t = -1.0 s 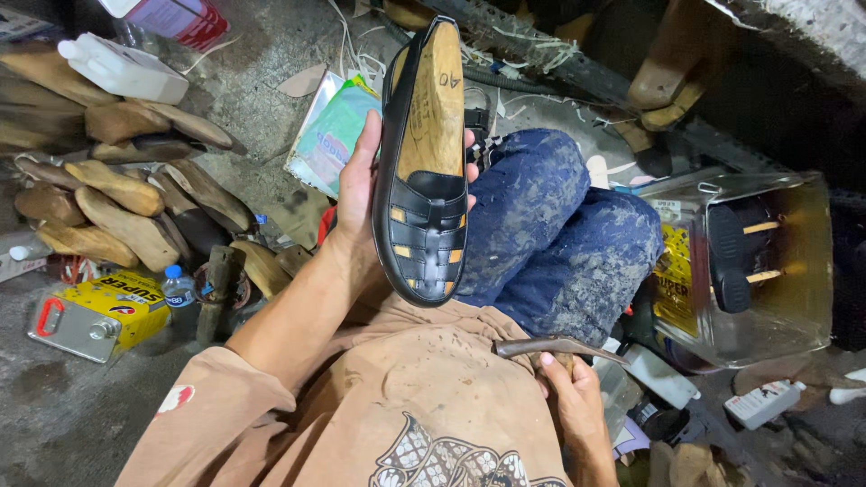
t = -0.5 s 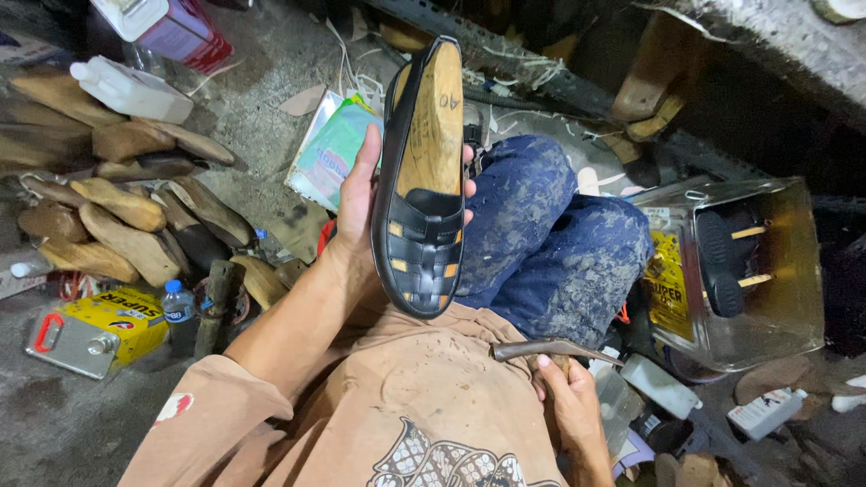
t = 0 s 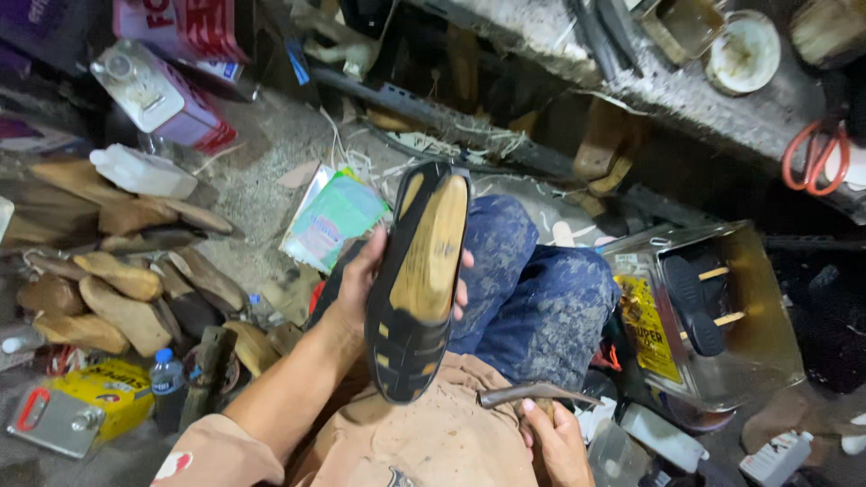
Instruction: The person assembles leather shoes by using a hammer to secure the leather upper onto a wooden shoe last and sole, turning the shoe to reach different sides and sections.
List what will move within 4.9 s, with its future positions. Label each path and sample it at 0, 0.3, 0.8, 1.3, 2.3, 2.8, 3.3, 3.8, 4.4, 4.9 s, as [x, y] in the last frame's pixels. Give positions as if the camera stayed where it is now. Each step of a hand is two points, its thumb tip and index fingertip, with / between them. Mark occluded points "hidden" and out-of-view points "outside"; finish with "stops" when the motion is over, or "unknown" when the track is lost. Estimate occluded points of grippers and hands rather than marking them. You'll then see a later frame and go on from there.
black leather shoe on wooden last: [418, 281] [430, 296] [434, 298] [512, 340] [531, 326] [528, 323] [492, 331] [407, 273] [410, 276] [436, 308]
cobbler's hammer with wooden handle: [536, 396] [538, 395] [539, 394] [613, 434] [698, 335] [635, 393] [608, 412] [577, 435] stops
left hand: [380, 235]/[470, 268] [395, 244]/[484, 283] [399, 245]/[485, 281] [462, 393]/[478, 319] [477, 368]/[490, 315] [475, 368]/[485, 309] [452, 352]/[444, 264] [374, 227]/[445, 234] [377, 231]/[445, 235] [399, 251]/[467, 268]
right hand: [527, 408]/[528, 440] [524, 406]/[526, 433] [525, 406]/[528, 435] [591, 441]/[586, 469] [632, 333]/[624, 311] [596, 401]/[586, 422] [571, 357]/[568, 343] [513, 374]/[497, 359] [478, 394]/[472, 352] [465, 419]/[479, 347]

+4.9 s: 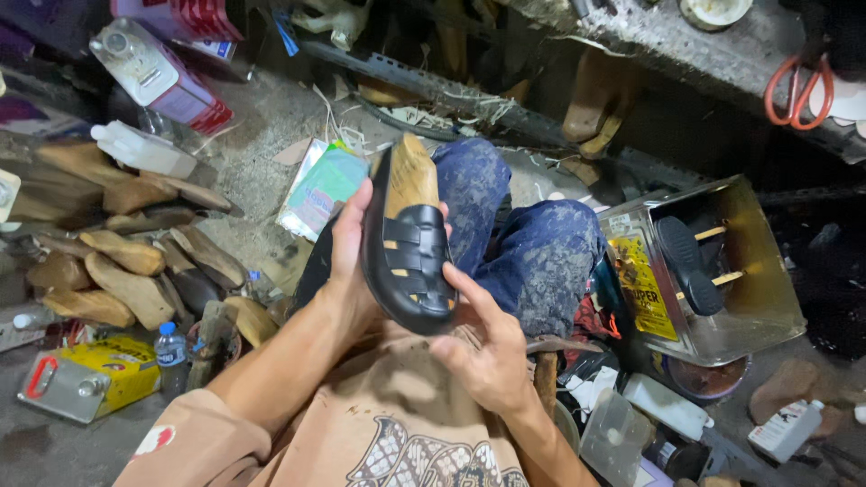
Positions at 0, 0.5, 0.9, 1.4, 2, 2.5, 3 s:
black leather shoe on wooden last: [409, 237] [506, 274] [535, 268] [550, 260] [545, 260] [534, 267] [529, 271]
cobbler's hammer with wooden handle: [547, 354] [547, 354] [534, 352] [658, 375] [637, 362] [641, 352] [651, 346]
left hand: [373, 185]/[441, 202] [509, 346]/[520, 236] [547, 317]/[572, 251] [581, 304]/[589, 247] [572, 299]/[587, 253] [556, 322]/[578, 262] [556, 319]/[573, 268]
right hand: [437, 337]/[452, 273] [537, 310]/[543, 266] [521, 385]/[533, 391] [685, 411]/[651, 363] [601, 333]/[610, 315] [595, 323]/[604, 306] [598, 322]/[595, 309]

